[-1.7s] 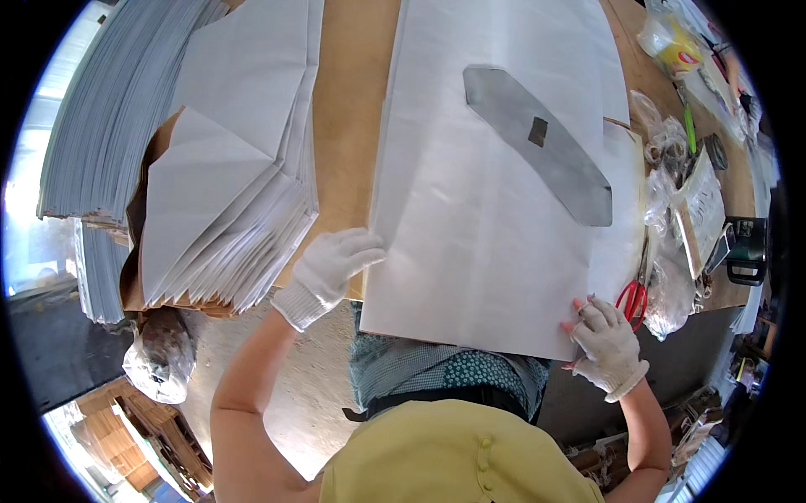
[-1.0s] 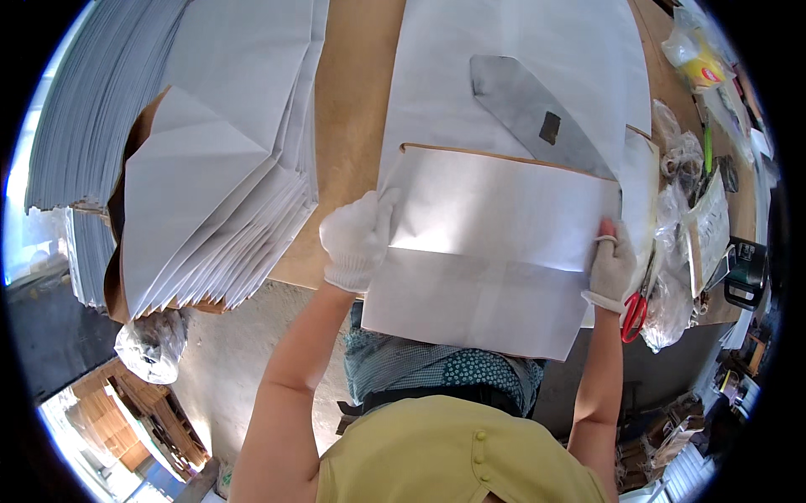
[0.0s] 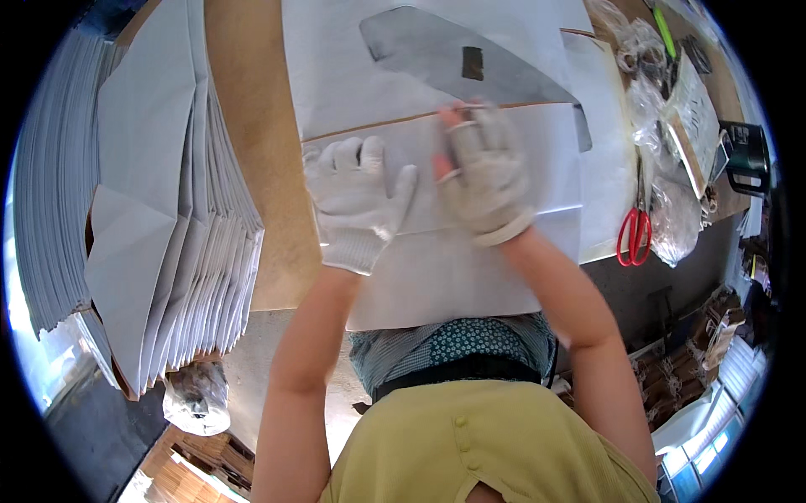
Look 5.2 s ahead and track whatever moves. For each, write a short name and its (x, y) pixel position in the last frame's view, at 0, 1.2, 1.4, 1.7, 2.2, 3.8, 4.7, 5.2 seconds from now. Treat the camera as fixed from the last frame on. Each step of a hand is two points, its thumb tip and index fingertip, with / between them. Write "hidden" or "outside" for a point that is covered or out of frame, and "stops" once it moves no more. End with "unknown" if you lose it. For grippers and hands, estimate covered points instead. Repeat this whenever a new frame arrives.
flat gray metal template: (475, 63) (475, 63) (475, 63) (475, 63) (475, 63) (475, 63) (475, 63) (492, 64)
white paper bag with brown lining: (435, 138) (509, 177) (503, 171) (504, 122) (498, 152) (425, 161) (441, 146) (439, 117)
left hand: (404, 172)/(380, 148) (440, 267)/(458, 249) (458, 331)/(452, 324) (505, 230)/(500, 216) (492, 203)/(485, 188) (356, 207)/(357, 169) (440, 170)/(405, 118) (405, 234)/(377, 184)
right hand: (452, 158)/(458, 110) (549, 207)/(549, 193) (541, 203)/(536, 187) (577, 187)/(574, 176) (540, 238)/(545, 199) (373, 237)/(376, 207) (470, 320)/(446, 306) (594, 122)/(603, 106)

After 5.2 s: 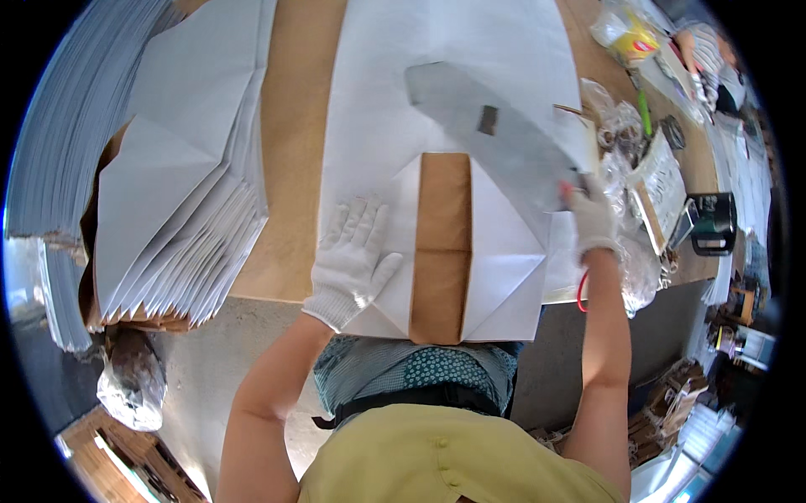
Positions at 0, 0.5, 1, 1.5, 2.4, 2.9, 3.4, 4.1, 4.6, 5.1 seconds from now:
flat gray metal template: (494, 128) (440, 250) (436, 251) (434, 252) (505, 261) (505, 261) (490, 259) (535, 124) (485, 125) (485, 125)
white paper bag with brown lining: (447, 157) (440, 178) (440, 178) (444, 201) (436, 197) (441, 188) (458, 126) (321, 137) (198, 119) (180, 151)
white paper bag with brown lining: hidden hidden hidden hidden hidden hidden hidden (514, 235) (514, 235) (451, 172)
left hand: (394, 254)/(381, 205) (348, 274)/(349, 247) (359, 288)/(363, 268) (385, 285)/(386, 279) (404, 249)/(421, 229) (405, 248)/(406, 220) (346, 234)/(351, 209) (173, 123)/(178, 140) (90, 218)/(91, 221) (320, 272)/(343, 262)
right hand: (569, 186)/(580, 175) (545, 248)/(545, 234) (526, 236)/(527, 222) (515, 292)/(517, 259) (503, 269)/(503, 231) (454, 244)/(449, 217) (501, 246)/(496, 220) (599, 182)/(597, 174) (562, 247)/(572, 212) (555, 322)/(552, 302)

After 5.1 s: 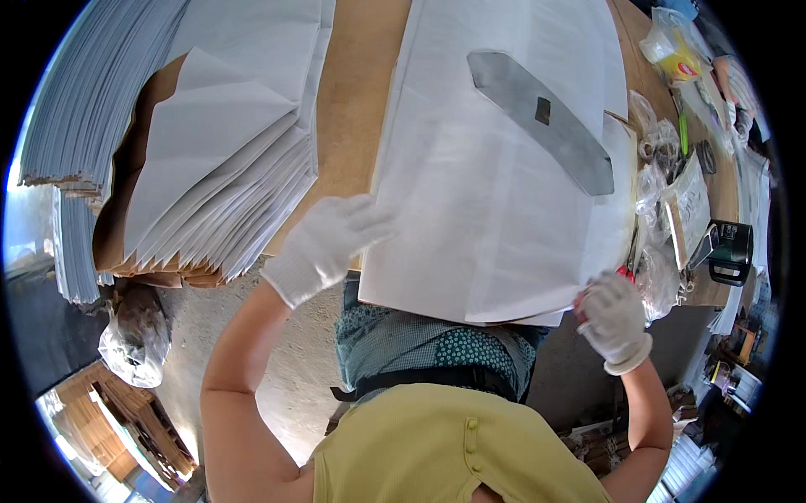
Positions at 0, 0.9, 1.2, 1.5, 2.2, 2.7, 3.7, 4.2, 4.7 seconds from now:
white paper bag with brown lining: (497, 157) (490, 176) (489, 175) (479, 173) (503, 140) (511, 149) (489, 155) (497, 171) (492, 170)
left hand: (364, 237)/(390, 229) (444, 186)/(442, 163) (465, 198)/(453, 162) (458, 192)/(446, 160) (495, 184)/(507, 138) (494, 299)/(518, 273) (507, 246)/(509, 237) (533, 180)/(516, 188) (533, 177)/(510, 163)
right hand: (582, 318)/(583, 297) (590, 201)/(590, 208) (519, 181)/(535, 151) (506, 183)/(520, 152) (590, 191)/(602, 174) (566, 240)/(574, 206) (581, 252)/(583, 239) (538, 269)/(553, 236) (511, 272)/(522, 232)

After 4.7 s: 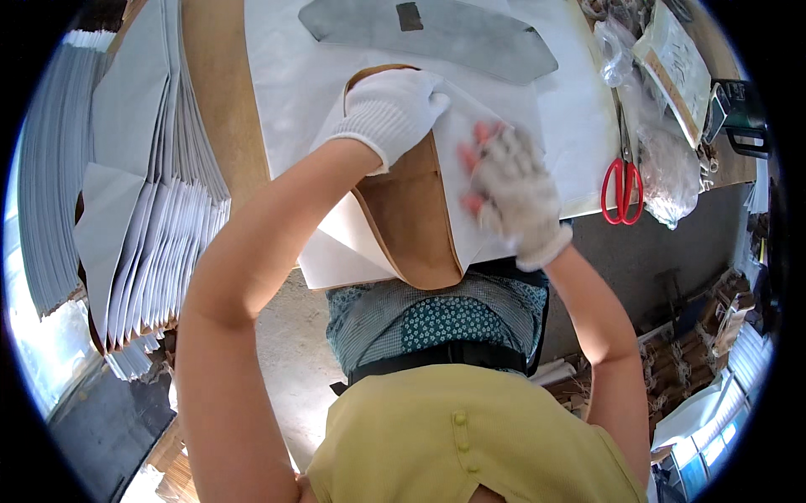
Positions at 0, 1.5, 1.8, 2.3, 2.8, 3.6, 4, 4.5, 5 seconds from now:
flat gray metal template: (426, 28) (436, 21) (469, 38) (397, 180) (406, 176) hidden hidden hidden hidden
white paper bag with brown lining: (409, 107) (388, 63) (377, 78) (395, 107) (395, 107) (408, 126) (403, 122) (395, 115) (389, 70)
left hand: (442, 96)/(416, 92) (385, 184)/(346, 133) (351, 219)/(321, 179) (325, 231)/(313, 212) (370, 233)/(367, 226) (374, 169)/(340, 113) (369, 173)/(379, 151) (383, 195)/(382, 163) (351, 180)/(347, 151)
right hand: (468, 213)/(460, 163) (521, 53)/(534, 33) (594, 84)/(590, 71) (537, 152)/(546, 135) (518, 137)/(507, 106) (505, 169)/(490, 102) (503, 185)/(490, 123) (432, 170)/(412, 140) (454, 161)/(436, 133)

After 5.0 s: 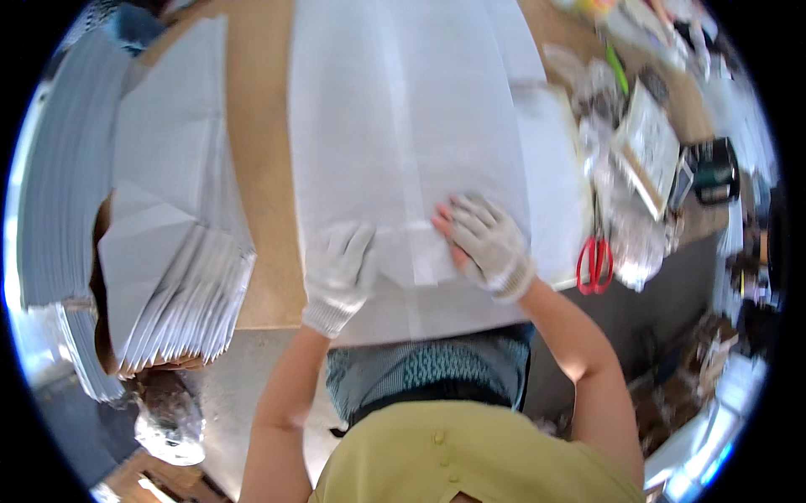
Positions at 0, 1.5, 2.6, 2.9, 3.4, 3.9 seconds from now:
flat gray metal template: outside outside outside outside outside (437, 107)
white paper bag with brown lining: (405, 157) (156, 195) stops
white paper bag with brown lining: hidden (403, 152) (427, 9) (413, 32) (414, 142) (409, 141)
stack of flat white paper bags: hidden outside (411, 9) (403, 29) (411, 143) (423, 152)
left hand: (368, 253)/(367, 227) (201, 352)/(214, 344) (347, 57)/(335, 64) (305, 71)/(298, 80) (312, 287)/(298, 280) (314, 203)/(290, 177)
right hand: (456, 243)/(444, 219) (548, 271)/(555, 273) (524, 58)/(537, 67) (504, 91)/(512, 106) (530, 275)/(541, 273) (506, 167)/(520, 149)

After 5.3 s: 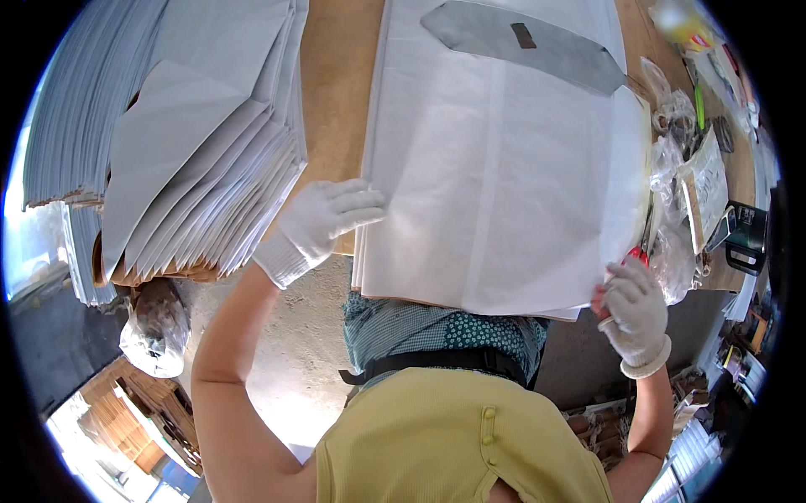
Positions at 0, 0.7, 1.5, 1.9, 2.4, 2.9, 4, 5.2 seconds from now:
white paper bag with brown lining: (491, 151) (494, 141) (480, 149) (477, 142) (497, 96) (483, 127) (477, 139) (487, 135)
left hand: (352, 220)/(377, 212) (378, 159)/(369, 170) (445, 161)/(440, 141) (434, 148)/(428, 136) (483, 145)/(499, 111) (470, 316)/(464, 307) (536, 160)/(518, 163) (364, 116)/(404, 124)
right hand: (597, 312)/(604, 286) (598, 183)/(597, 186) (470, 156)/(483, 124) (556, 182)/(561, 155) (601, 168)/(610, 154) (590, 210)/(589, 201) (541, 253)/(557, 220) (418, 182)/(416, 172)

